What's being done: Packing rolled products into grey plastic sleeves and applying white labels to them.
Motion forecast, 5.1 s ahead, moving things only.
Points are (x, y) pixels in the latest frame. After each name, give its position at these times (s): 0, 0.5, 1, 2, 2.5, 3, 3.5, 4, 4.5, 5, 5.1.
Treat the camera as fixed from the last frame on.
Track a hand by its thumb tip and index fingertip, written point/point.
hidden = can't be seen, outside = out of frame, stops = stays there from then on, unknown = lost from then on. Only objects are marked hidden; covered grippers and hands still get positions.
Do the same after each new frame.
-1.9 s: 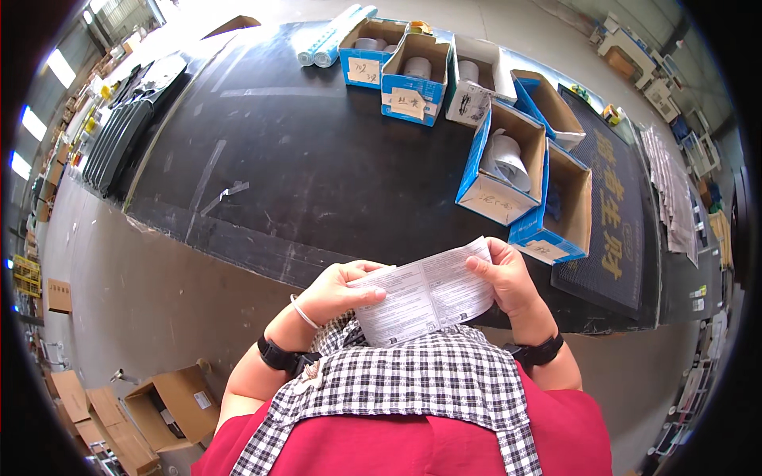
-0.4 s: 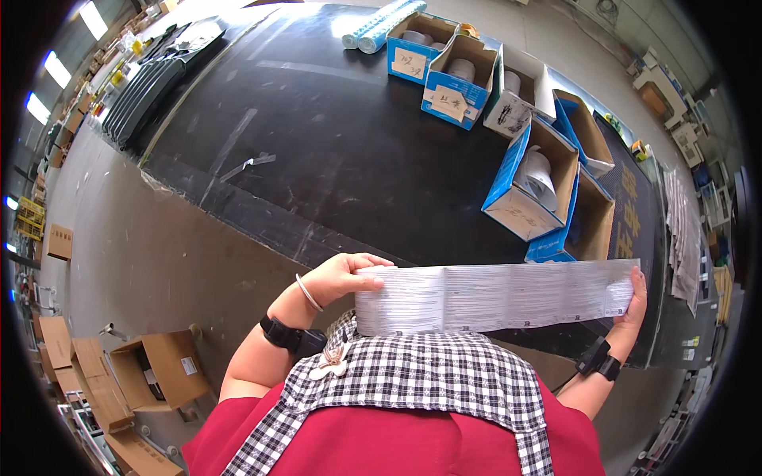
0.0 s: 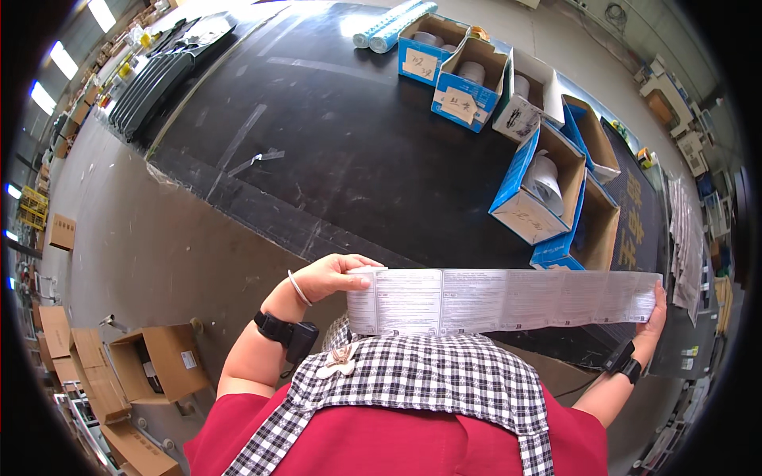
small roll of white labels: (364, 300) (373, 305) (360, 307) (539, 162) (623, 157) hidden hidden hidden hidden hidden hidden
long white label backing strip: (518, 299) (474, 285) (481, 263) (513, 322) (534, 300) (404, 285) (214, 283) (150, 238) (113, 198) (101, 169) (98, 167)
left hand: (370, 284)/(380, 282) (387, 287)/(394, 284) (361, 287)/(365, 297) (536, 121)/(538, 135) (562, 266)/(560, 246) (369, 253)/(360, 251) (137, 286)/(137, 287) (100, 281)/(102, 287) (92, 247)/(91, 241) (90, 171)/(92, 170) (89, 163)/(91, 162)
right hand: (659, 282)/(651, 280) (491, 268)/(495, 222) (415, 287)/(422, 287) (537, 297)/(532, 303) (557, 265)/(547, 274) (435, 272)/(437, 271) (237, 251)/(245, 249) (176, 177)/(181, 177) (119, 176)/(122, 175) (90, 150)/(88, 142) (90, 149)/(87, 141)

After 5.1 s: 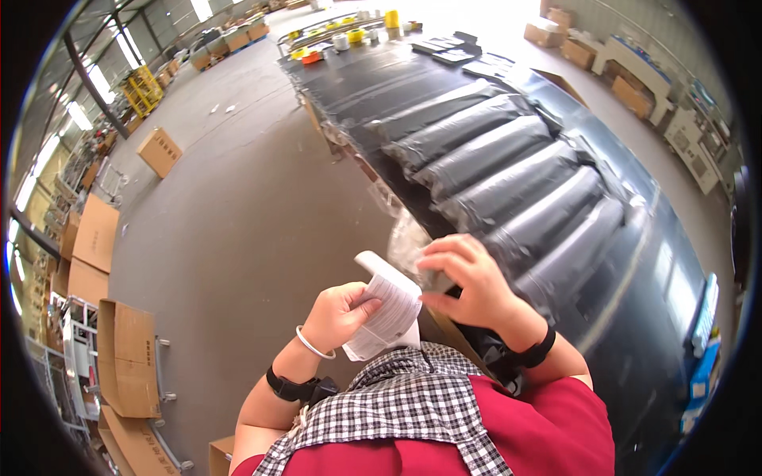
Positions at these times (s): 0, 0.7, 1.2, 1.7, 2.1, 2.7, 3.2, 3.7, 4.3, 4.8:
long white label backing strip: (385, 309) (336, 131) (371, 98) (390, 94) (327, 238) (327, 238) (327, 238) (327, 238) (327, 238) (314, 179)
white printed label: hidden (352, 122) (405, 99) (460, 86) (429, 107) (439, 107) stops
left hand: (378, 304)/(379, 298) (342, 127)/(354, 120) (370, 93)/(383, 89) (410, 93)/(418, 88) (424, 112)/(426, 114) (435, 111)/(438, 106) (350, 124)/(349, 121) (302, 214)/(302, 217) (324, 235)/(327, 242) (304, 185)/(312, 186)
right hand: (424, 296)/(422, 259) (357, 126)/(358, 121) (417, 106)/(412, 110) (456, 103)/(456, 102) (428, 113)/(452, 112) (447, 121)/(455, 116) (435, 118)/(448, 107) (354, 119)/(356, 103) unknown

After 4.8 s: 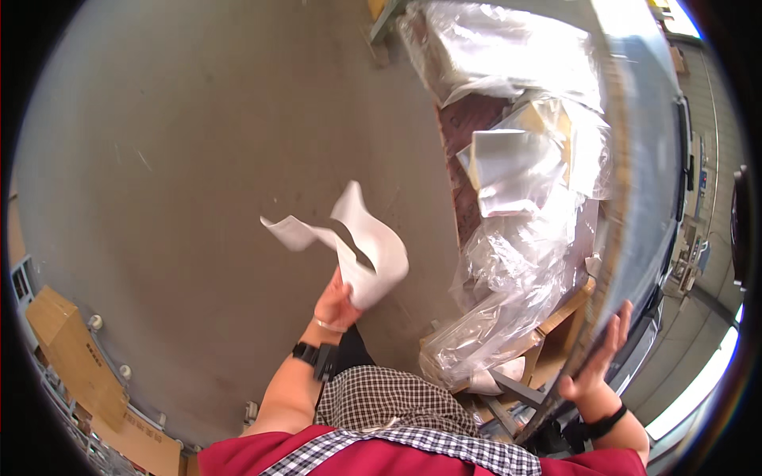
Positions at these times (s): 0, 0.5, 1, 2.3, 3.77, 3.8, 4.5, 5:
long white label backing strip: (363, 252) (508, 474) (620, 462) (593, 430) (570, 438) stops
white printed label: hidden hidden hidden (605, 430) (603, 415) (603, 411) (602, 401) (609, 409)
left hand: (344, 283)/(353, 262) outside/(524, 463) outside/(623, 471) (595, 430)/(596, 425) (606, 401)/(608, 395) (608, 396)/(614, 386) (604, 390)/(617, 382) (589, 404)/(608, 394)
right hand: (560, 379)/(617, 315) (535, 457)/(613, 415) outside (590, 444)/(601, 434) (596, 419)/(605, 410) (597, 414)/(605, 406) (591, 401)/(602, 395) (587, 428)/(599, 422)

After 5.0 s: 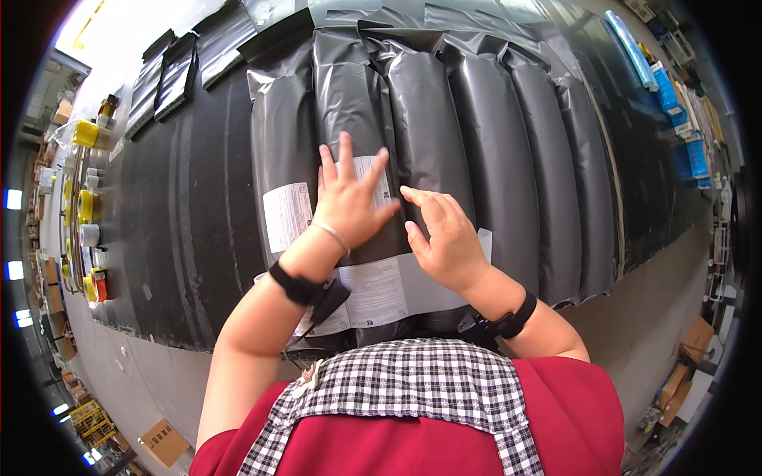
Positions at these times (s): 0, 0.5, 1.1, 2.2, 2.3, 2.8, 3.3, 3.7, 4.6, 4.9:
long white label backing strip: (381, 290) (383, 291) (396, 298) (386, 254) (394, 279) (394, 279) (394, 279) (394, 279) (394, 279) (356, 299)
white printed label: (375, 292) (376, 291) (392, 309) (547, 195) (465, 229) (510, 171) (440, 180) stops
left hand: (386, 199)/(379, 149) (371, 305)/(356, 254) (389, 294)/(373, 291) (364, 267)/(357, 229) (412, 260)/(405, 245) (432, 228)/(425, 195) (427, 208)/(424, 177) (426, 216)/(430, 185) (382, 245)/(373, 212) (334, 314)/(317, 284)
right hand: (413, 225)/(409, 191) (456, 290)/(451, 278) (400, 338)/(410, 290) (530, 243)/(538, 240) (474, 280)/(483, 271) (517, 181)/(515, 181) (457, 185)/(455, 182) (458, 186)/(460, 183) (423, 205)/(430, 157) (410, 211)/(410, 168)

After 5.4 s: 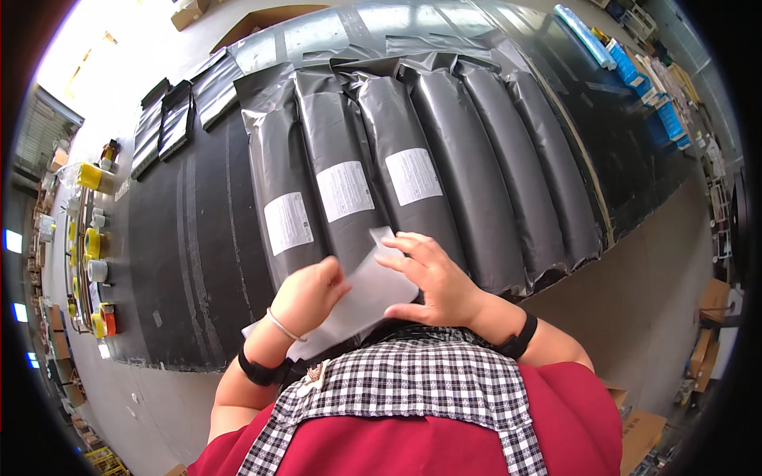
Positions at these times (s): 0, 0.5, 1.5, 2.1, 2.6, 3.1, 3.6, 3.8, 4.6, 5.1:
long white label backing strip: (357, 297) (414, 252) (422, 246) (378, 201) (364, 213) (364, 213) (364, 213) (360, 244) (468, 198) (462, 218)
white printed label: hidden (402, 264) (463, 267) (521, 142) (471, 172) (469, 164) stops
left hand: (345, 293)/(337, 285) (389, 282)/(384, 275) (450, 288)/(452, 271) (436, 208)/(428, 190) (448, 172)/(433, 150) (443, 201)/(442, 192) (318, 234)/(315, 185) (321, 258)/(312, 238) (481, 233)/(471, 238) (456, 249)/(455, 241)
right hand: (390, 303)/(385, 255) (478, 207)/(501, 169) (472, 280)/(459, 250) (532, 172)/(530, 166) (488, 172)/(492, 141) (491, 175)/(492, 147) (453, 200)/(444, 164) (478, 267)/(467, 239) (511, 220)/(522, 173) (517, 190)/(508, 192)

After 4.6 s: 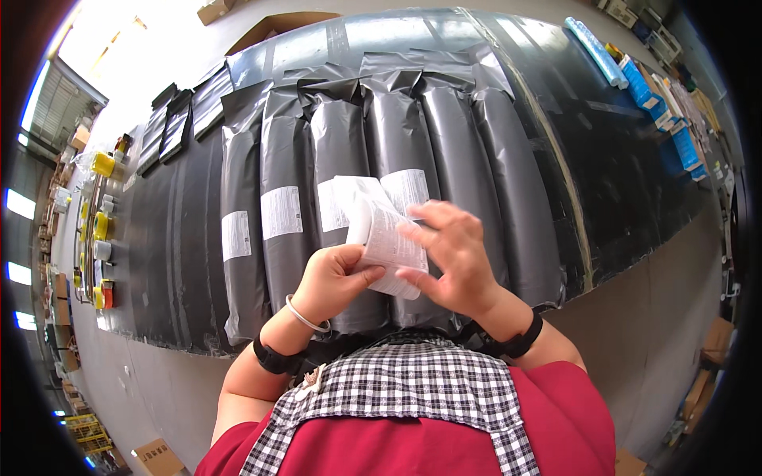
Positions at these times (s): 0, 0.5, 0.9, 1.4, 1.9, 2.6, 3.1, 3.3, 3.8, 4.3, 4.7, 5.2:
long white label backing strip: (375, 232) (381, 249) (374, 213) (374, 213) (374, 213) (377, 237) (354, 231) (359, 238) (431, 254) (461, 251) (435, 236) (381, 208)
white printed label: (393, 244) (417, 240) (457, 215) (471, 196) stops
white printed label: hidden hidden (342, 249) (342, 249) (342, 249) (346, 269) (370, 287) (393, 293) (483, 295) (512, 277) (498, 253) (563, 213)
left hand: (382, 269)/(372, 272) (361, 281)/(362, 273) (415, 249)/(418, 239) (448, 200)/(437, 173) (452, 224)/(446, 222) (338, 265)/(331, 229) (367, 276)/(359, 271) (389, 294)/(382, 287) (487, 304)/(474, 296) (521, 285)/(513, 278) (504, 259)/(500, 251) (411, 244)/(395, 231)
right hand: (405, 262)/(417, 213) (438, 227)/(430, 228) (455, 264)/(462, 252) (488, 197)/(498, 174) (486, 208)/(490, 183) (452, 290)/(449, 267) (375, 294)/(377, 271) (400, 300)/(400, 284) (499, 298)/(504, 290) (528, 279)/(534, 272) (515, 255)/(518, 244) (575, 200)/(578, 196)

